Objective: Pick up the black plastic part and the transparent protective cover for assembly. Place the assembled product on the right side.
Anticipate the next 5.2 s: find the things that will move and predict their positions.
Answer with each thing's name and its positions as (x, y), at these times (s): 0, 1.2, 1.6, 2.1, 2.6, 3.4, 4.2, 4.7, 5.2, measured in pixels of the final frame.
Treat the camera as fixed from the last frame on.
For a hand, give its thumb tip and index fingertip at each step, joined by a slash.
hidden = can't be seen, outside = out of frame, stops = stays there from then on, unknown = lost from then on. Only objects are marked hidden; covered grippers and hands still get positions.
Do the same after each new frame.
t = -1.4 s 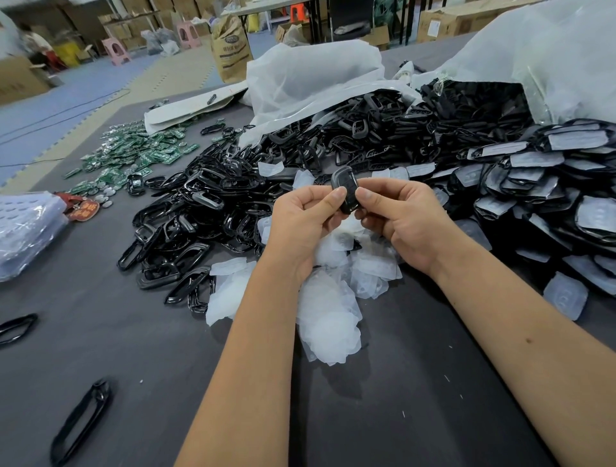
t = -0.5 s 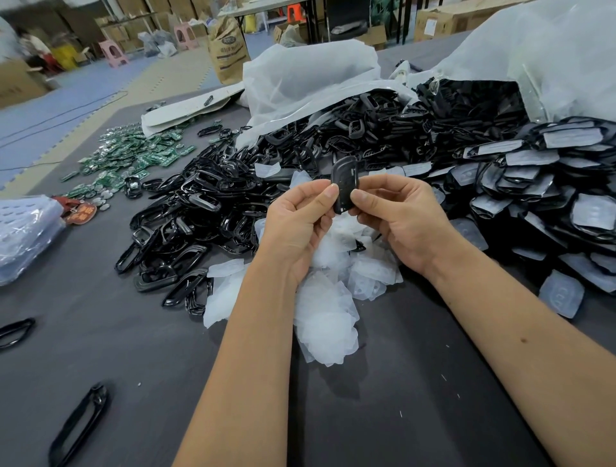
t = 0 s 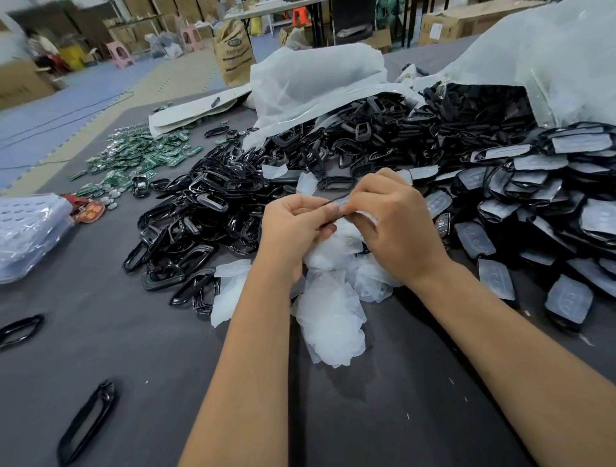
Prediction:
black key fob shell with clear cover: (340, 203) (368, 207) (549, 166) hidden hidden hidden hidden hidden hidden
black plastic shell frame: hidden hidden hidden hidden hidden (312, 200) (344, 206) (339, 208) (346, 211)
small black button insert: hidden hidden hidden hidden hidden (360, 183) (360, 204) (359, 202) (351, 204)
left hand: (336, 208)/(332, 210) (358, 207)/(356, 196) (525, 150)/(517, 146) (467, 166)/(462, 169) (335, 178)/(340, 175) (302, 217)/(317, 196) (325, 220)/(337, 194) (320, 216)/(327, 209) (328, 216)/(333, 207)
right hand: (350, 203)/(349, 210) (368, 224)/(375, 197) (527, 173)/(552, 154) (488, 148)/(492, 140) (378, 166)/(366, 152) (361, 175)/(372, 196) (357, 209)/(369, 203) (366, 206)/(377, 206) (363, 202)/(356, 194)

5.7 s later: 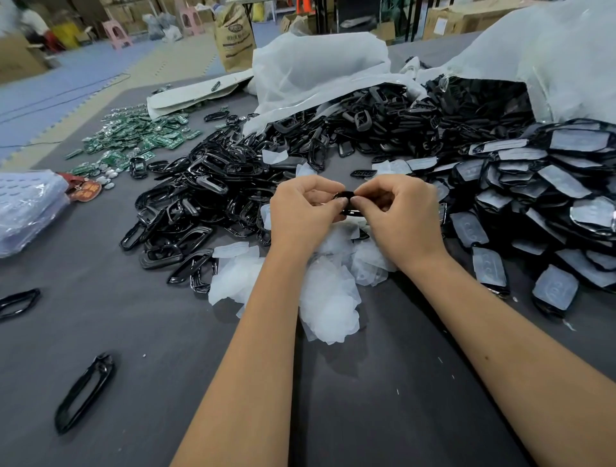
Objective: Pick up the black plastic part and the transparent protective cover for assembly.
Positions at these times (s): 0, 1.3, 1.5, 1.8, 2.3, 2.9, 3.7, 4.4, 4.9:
black plastic shell frame: (347, 202) (328, 181) (311, 176) (317, 180) (336, 192) (349, 194) (352, 194) (358, 189) (360, 190)
transparent protective cover: hidden hidden hidden (363, 194) (351, 191) (349, 196) (352, 196) (356, 191) (360, 192)
left hand: (340, 206)/(340, 195) (320, 190)/(320, 173) (303, 185)/(300, 172) (310, 190)/(306, 179) (348, 196)/(338, 186) (329, 202)/(343, 188) (340, 195)/(344, 185) (345, 193)/(347, 183) (352, 192)/(348, 185)
right hand: (355, 198)/(354, 197) (343, 200)/(357, 201) (336, 224)/(347, 219) (362, 190)/(368, 190) (363, 188)/(368, 184) (360, 188)/(370, 188) (360, 186)/(372, 190) (364, 187)/(372, 185) (366, 183)/(369, 186)

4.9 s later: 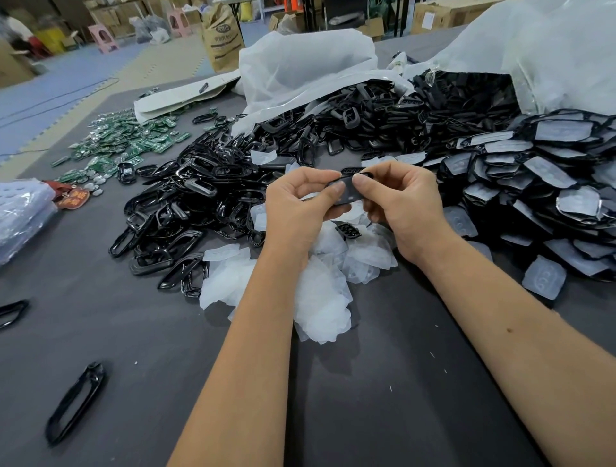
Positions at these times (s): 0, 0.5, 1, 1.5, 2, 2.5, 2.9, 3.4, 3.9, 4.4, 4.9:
black plastic shell frame: (348, 188) (346, 190) (342, 193) (339, 196) (327, 197) (341, 171) (333, 176) (336, 170) (337, 188) (341, 182) (340, 183)
transparent protective cover: (348, 190) (348, 191) (342, 195) (340, 198) (327, 198) hidden hidden hidden (338, 189) stops
left hand: (340, 190)/(336, 183) (340, 193)/(334, 185) (331, 195)/(332, 185) (332, 199)/(331, 187) (319, 199)/(321, 189) (322, 173)/(328, 172) (322, 178)/(325, 174) (319, 176)/(329, 182) (330, 194)/(331, 186) (336, 181)/(324, 182) (331, 180)/(324, 186)
right hand: (354, 180)/(357, 183) (366, 161)/(361, 195) (349, 179)/(351, 190) (349, 189)/(344, 196) (337, 192)/(333, 183) (352, 174)/(346, 173) (347, 185)/(337, 176) (348, 189)/(346, 177) (354, 174)/(348, 171) (351, 179)/(353, 180) (349, 181)/(352, 183)

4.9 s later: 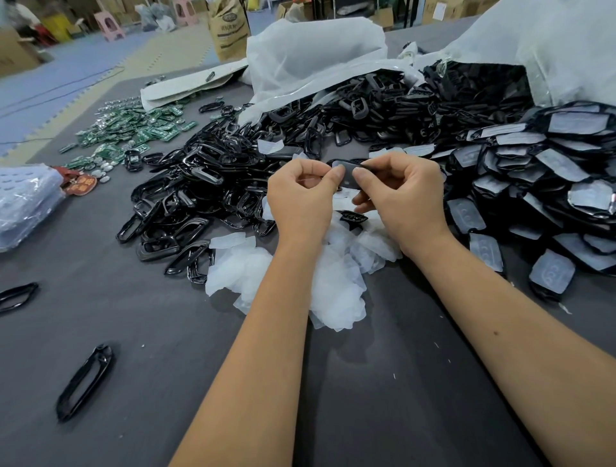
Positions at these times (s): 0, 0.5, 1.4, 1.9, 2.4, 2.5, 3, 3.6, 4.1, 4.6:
black plastic shell frame: (347, 173) (349, 176) (347, 187) (346, 185) (342, 184) (343, 184) (328, 177) (341, 163) (339, 165) (345, 175)
transparent protective cover: (347, 174) (349, 177) (347, 188) (346, 186) (342, 185) (343, 185) (328, 176) hidden hidden hidden
left hand: (338, 169)/(331, 176) (338, 171)/(329, 179) (333, 183)/(334, 183) (333, 185)/(336, 182) (330, 185)/(331, 180) (331, 183)/(332, 176) (318, 173)/(323, 173) (330, 166)/(334, 162) (326, 165)/(333, 166) (331, 169)/(342, 176)
right hand: (357, 171)/(360, 172) (361, 171)/(358, 175) (365, 175)/(353, 175) (366, 173)/(352, 171) (360, 176)/(349, 172) (361, 175)/(350, 171) (339, 183)/(337, 170) (354, 175)/(342, 167) (350, 187)/(348, 165) (363, 168)/(353, 164)

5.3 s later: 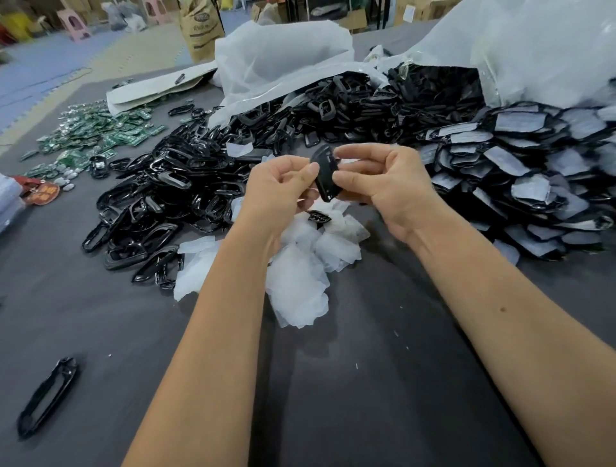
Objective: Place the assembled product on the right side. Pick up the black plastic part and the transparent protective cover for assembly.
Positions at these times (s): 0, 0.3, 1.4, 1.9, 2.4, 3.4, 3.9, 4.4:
black plastic shell frame: (325, 172) (424, 136) hidden hidden hidden hidden hidden hidden
black plastic shell frame: hidden hidden hidden hidden (255, 149) (270, 176) stops
small black button insert: hidden hidden hidden (310, 129) (301, 181) (342, 170) (329, 163) (320, 171)
left hand: (313, 169)/(319, 173) (397, 148)/(406, 128) (292, 155)/(286, 145) (278, 150)/(278, 135) (252, 168)/(259, 134) (244, 172)/(246, 168) (272, 173)/(272, 162) (260, 175)/(270, 157)
right hand: (334, 180)/(337, 157) (453, 138)/(432, 125) (335, 144)/(324, 135) (331, 129)/(309, 119) (294, 188)/(296, 179) (340, 171)/(336, 173) (326, 176)/(324, 171) (324, 180)/(319, 168)

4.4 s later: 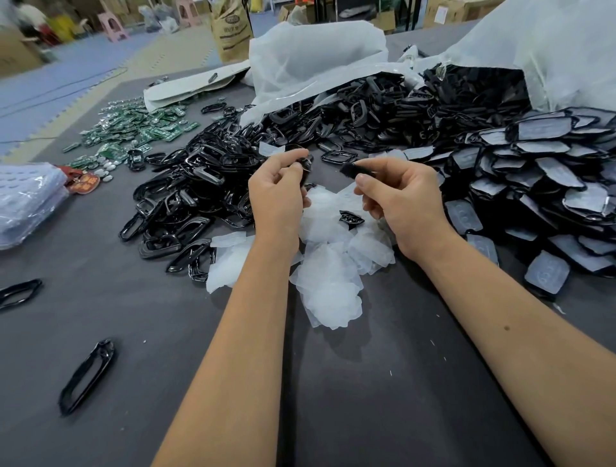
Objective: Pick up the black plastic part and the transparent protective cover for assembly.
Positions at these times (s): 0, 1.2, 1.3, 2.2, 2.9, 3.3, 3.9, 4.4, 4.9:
black plastic shell frame: (303, 169) (342, 178) (341, 178) (346, 180) (346, 177) (305, 166) (321, 173) (329, 181) (345, 180)
left hand: (294, 172)/(305, 155) (320, 188)/(321, 180) (322, 189)/(322, 181) (338, 190)/(333, 181) (337, 188)/(333, 178) (302, 179)/(293, 170) (314, 185)/(315, 163) (345, 183)/(334, 167) (321, 188)/(341, 172)
right hand: (359, 181)/(355, 167) (367, 172)/(373, 166) (365, 172)/(372, 171) (356, 179)/(370, 174) (355, 178)/(366, 171) (342, 201)/(345, 171) (362, 172)/(365, 166) (358, 175)/(365, 175) (358, 173)/(366, 182)

